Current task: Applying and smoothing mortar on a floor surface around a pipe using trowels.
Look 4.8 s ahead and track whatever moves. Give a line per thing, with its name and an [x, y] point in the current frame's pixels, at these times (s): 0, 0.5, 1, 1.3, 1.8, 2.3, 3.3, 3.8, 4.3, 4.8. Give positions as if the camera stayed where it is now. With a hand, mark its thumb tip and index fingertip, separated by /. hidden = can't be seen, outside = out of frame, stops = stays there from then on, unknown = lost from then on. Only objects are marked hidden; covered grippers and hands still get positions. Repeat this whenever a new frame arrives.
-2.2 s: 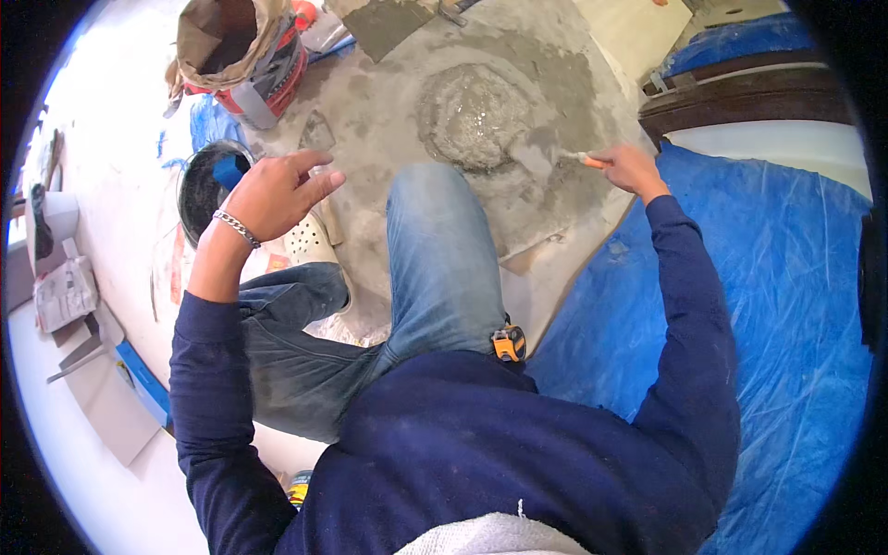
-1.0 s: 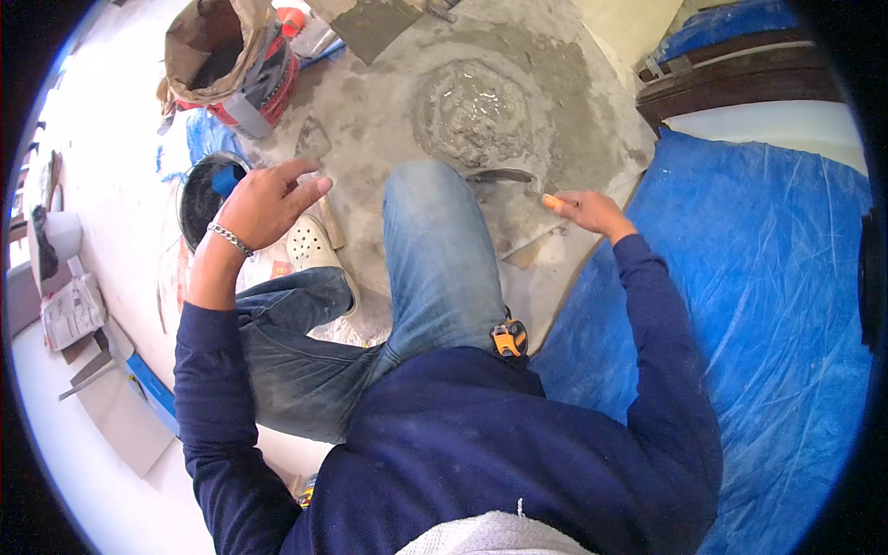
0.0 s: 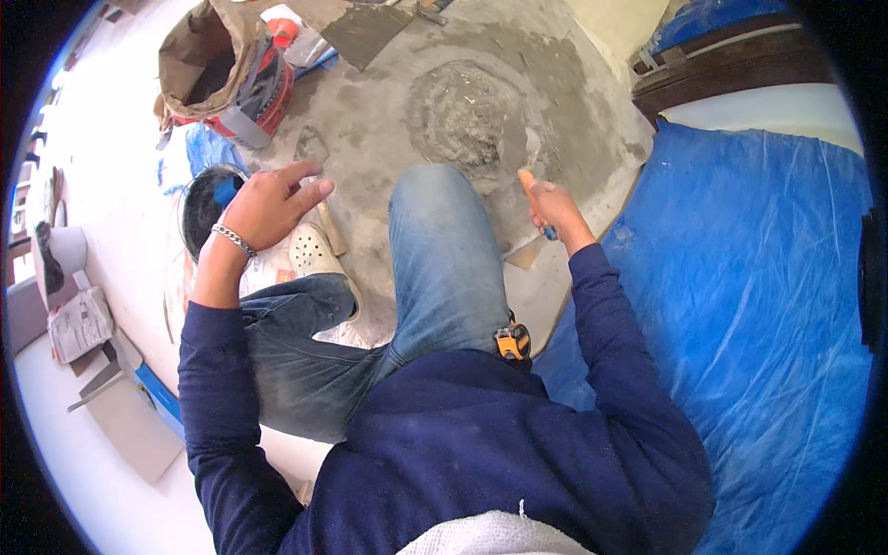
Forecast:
orange-handled pointed trowel: [519, 150] [520, 161] [571, 174] [581, 154] [557, 167] [546, 188] [498, 123] [514, 99] [566, 119] [531, 113]
wooden-handled scraper: [320, 198] [320, 198] [337, 182] [327, 184] [319, 175] [319, 95] [407, 111] [423, 121] [451, 111] [470, 102]
left hand: [331, 185]/[316, 176] [309, 183]/[297, 181] [337, 194]/[320, 192] [346, 212]/[330, 214] [333, 196]/[332, 200] [292, 167]/[283, 158] [409, 133]/[399, 128] [423, 145]/[425, 138] [442, 143]/[448, 132] [474, 130]/[476, 136]
right hand: [525, 179]/[523, 195] [513, 183]/[510, 199] [558, 207]/[564, 198] [573, 182]/[576, 179] [551, 187]/[540, 203] [537, 200]/[520, 210] [525, 153]/[512, 159] [522, 152]/[529, 149] [571, 164]/[571, 168] [554, 156]/[561, 147]

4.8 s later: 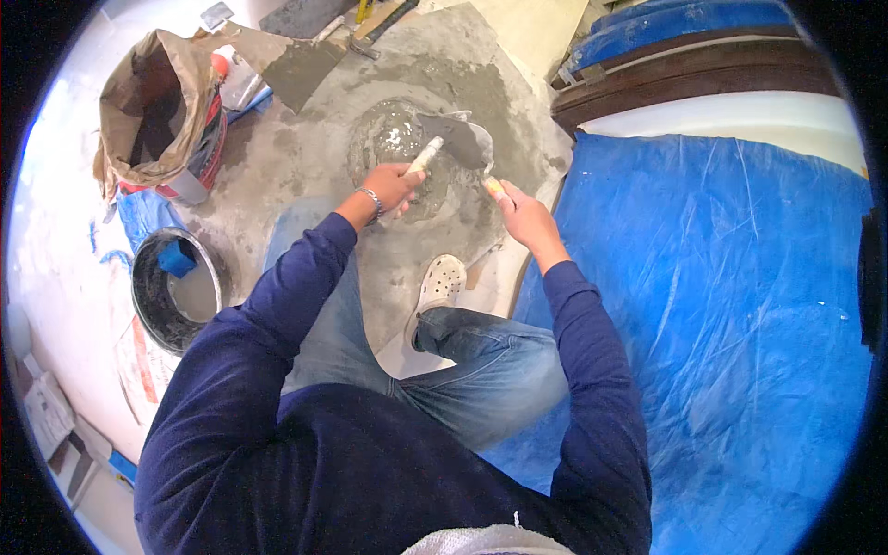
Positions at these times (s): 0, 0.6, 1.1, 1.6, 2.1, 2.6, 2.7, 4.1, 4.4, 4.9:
orange-handled pointed trowel: [473, 151] [504, 142] [310, 198] [327, 139] [322, 187] [344, 233] [353, 229] [430, 250] [428, 262] [496, 163]
wooden-handled scraper: [427, 154] [409, 134] [507, 145] [513, 162] [530, 184] [527, 178] [525, 163] [372, 105] [354, 91] [332, 68]
left hand: [423, 174]/[422, 178] [412, 156]/[409, 162] [499, 177]/[487, 158] [501, 192]/[494, 172] [514, 214]/[506, 204] [514, 208]/[505, 192] [512, 194]/[502, 178] [377, 103]/[383, 116] [357, 89]/[365, 102] [337, 78]/[341, 90]
right hand: [498, 192]/[501, 180] [504, 180]/[509, 185] [334, 222]/[338, 229] [339, 159]/[332, 173] [342, 210]/[341, 223] [380, 253]/[383, 255] [403, 250]/[405, 257] [476, 245]/[475, 239] [478, 256]/[478, 251] [516, 199]/[520, 199]

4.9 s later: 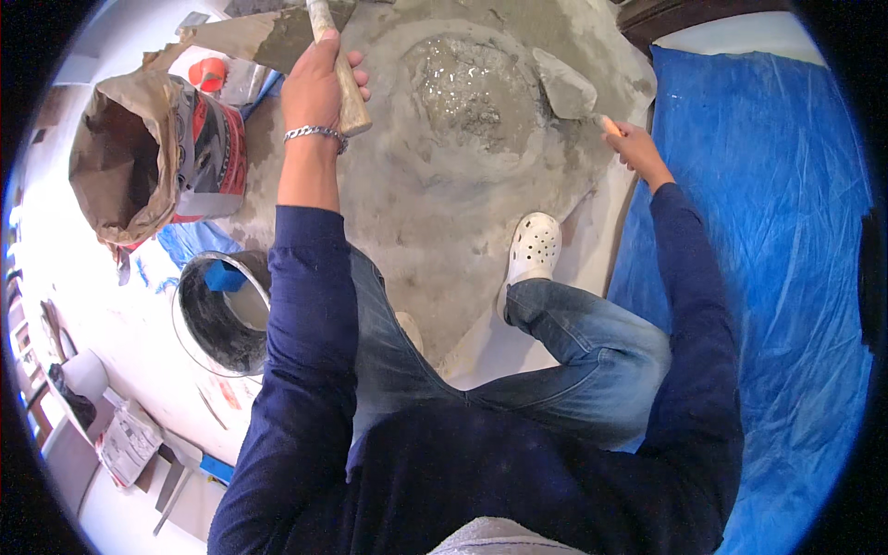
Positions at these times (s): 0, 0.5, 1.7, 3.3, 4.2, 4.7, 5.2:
orange-handled pointed trowel: [572, 96] [527, 30] [451, 4] [546, 78] [567, 182] [564, 190] [550, 175]
wooden-handled scraper: [322, 25] [278, 63] [276, 64] [303, 31] [380, 12] [363, 16] [375, 25]
left hand: [332, 33]/[347, 46] [289, 83]/[297, 80] [292, 92]/[294, 91] [317, 43]/[336, 54] [396, 16]/[411, 23] [376, 16]/[393, 19] [378, 18]/[399, 22]
right hand: [604, 137]/[609, 136] [561, 62]/[565, 57] [514, 25]/[499, 14] [590, 109]/[594, 112] [548, 214]/[548, 216] [531, 227]/[540, 219] [507, 222]/[526, 206]

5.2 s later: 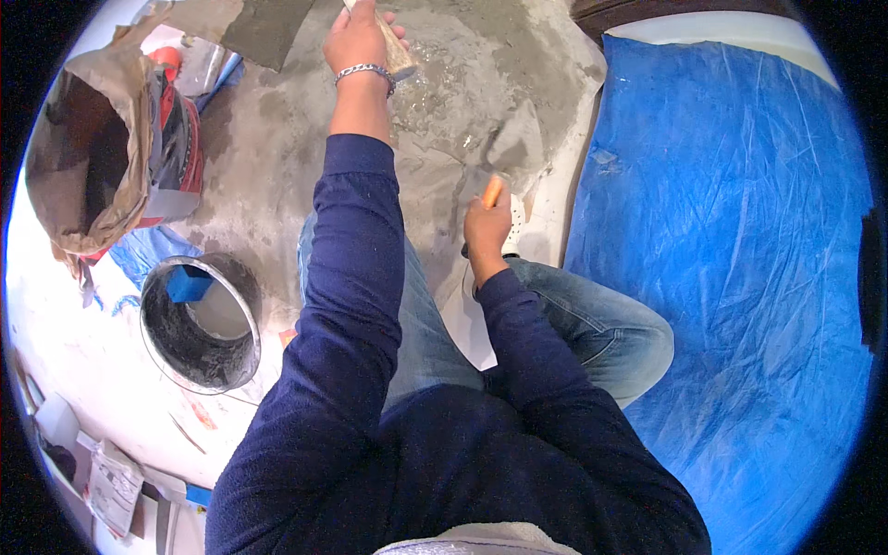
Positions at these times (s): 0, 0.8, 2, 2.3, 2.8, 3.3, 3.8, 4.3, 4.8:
orange-handled pointed trowel: [512, 153] [530, 106] [442, 188] [407, 196] [356, 159] [341, 132] [356, 57] [511, 54] [522, 45]
wooden-handled scraper: [355, 6] [370, 35] [336, 24] [326, 22] [286, 25] [265, 12] [269, 3] outside outside
left hand: outside/[378, 4] outside/[359, 3] [331, 9]/[345, 18] [325, 10]/[340, 22] [282, 20]/[302, 30] [283, 14]/[296, 19] [286, 12]/[300, 16] [302, 9]/[315, 14] [315, 9]/[321, 15]
right hand: [472, 199]/[488, 183] [501, 146]/[515, 134] [501, 156]/[501, 150] [481, 178]/[478, 175] [396, 167]/[403, 181] [333, 118]/[335, 136] [370, 63]/[356, 81] [525, 73]/[531, 78] [554, 82]/[558, 72]

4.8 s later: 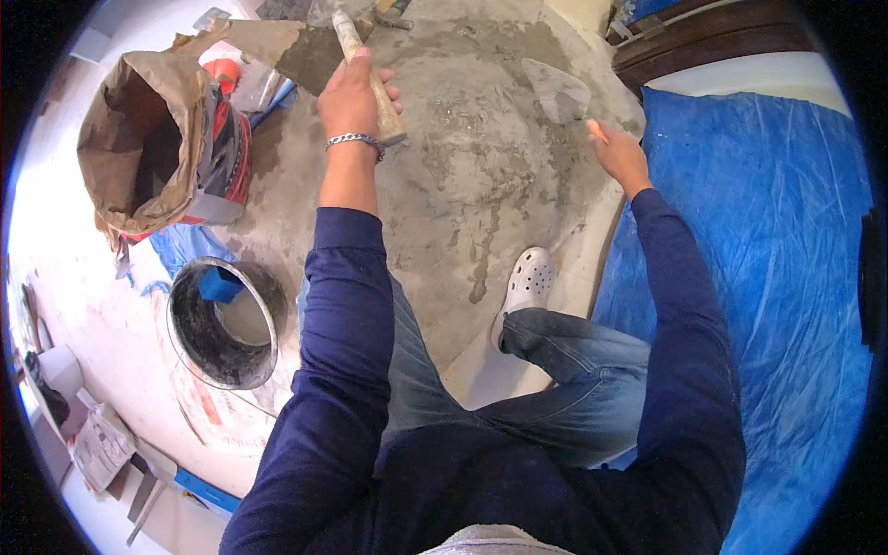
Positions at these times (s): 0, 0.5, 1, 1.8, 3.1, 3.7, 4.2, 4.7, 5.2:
orange-handled pointed trowel: [565, 100] [428, 236] [445, 183] [414, 118] [515, 108] [509, 134] [468, 196] [413, 287] [416, 182]
wooden-handled scraper: [348, 37] [323, 48] [352, 39] [311, 48] [345, 71] [377, 59] [358, 60] [364, 56] [331, 51]
left hand: [366, 51]/[373, 56] [340, 60]/[343, 66] [365, 55]/[369, 67] [324, 65]/[331, 75] [357, 92]/[354, 100] [390, 78]/[387, 84] [373, 78]/[369, 86] [376, 76]/[373, 83] [343, 69]/[348, 81]
right hand: [593, 139]/[598, 128] [487, 230]/[482, 217] [491, 195]/[492, 210] [414, 126]/[408, 143] [557, 121]/[550, 108] [557, 181]/[556, 163] [521, 199]/[522, 203] [461, 268]/[463, 271] [456, 195]/[456, 207]

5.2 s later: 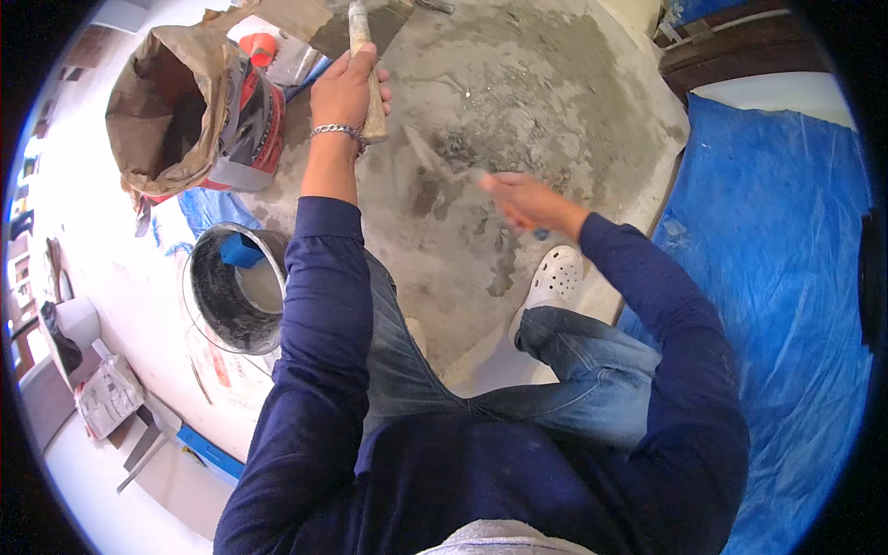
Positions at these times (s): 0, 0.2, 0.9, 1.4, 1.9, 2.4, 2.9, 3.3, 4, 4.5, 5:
orange-handled pointed trowel: [444, 165] [398, 150] [465, 160] [529, 267] [550, 182] [582, 181] [545, 155] [523, 127] [561, 174] [561, 131] [514, 152]
wooden-handled scraper: [359, 28] [350, 20] [392, 14] [418, 31] [436, 35] [463, 25] [412, 15] [406, 17] [429, 16] [365, 15] [410, 8]
left hand: [370, 46]/[377, 58] [364, 37]/[373, 49] [406, 24]/[415, 30] [415, 26]/[430, 32] [442, 28]/[452, 40] [468, 32]/[470, 35] [428, 22]/[439, 29] [427, 27]/[436, 35] [451, 28]/[457, 35] [387, 30]/[395, 38] [422, 21]/[429, 27]
right hand: [483, 182]/[484, 195] [397, 166]/[400, 175] [477, 189]/[473, 198] [576, 257]/[575, 250] [607, 171]/[607, 162] [598, 239]/[603, 238] [534, 187]/[533, 191] [517, 193]/[533, 160] [552, 209]/[566, 196] [568, 149]/[567, 143] [503, 209]/[515, 197]

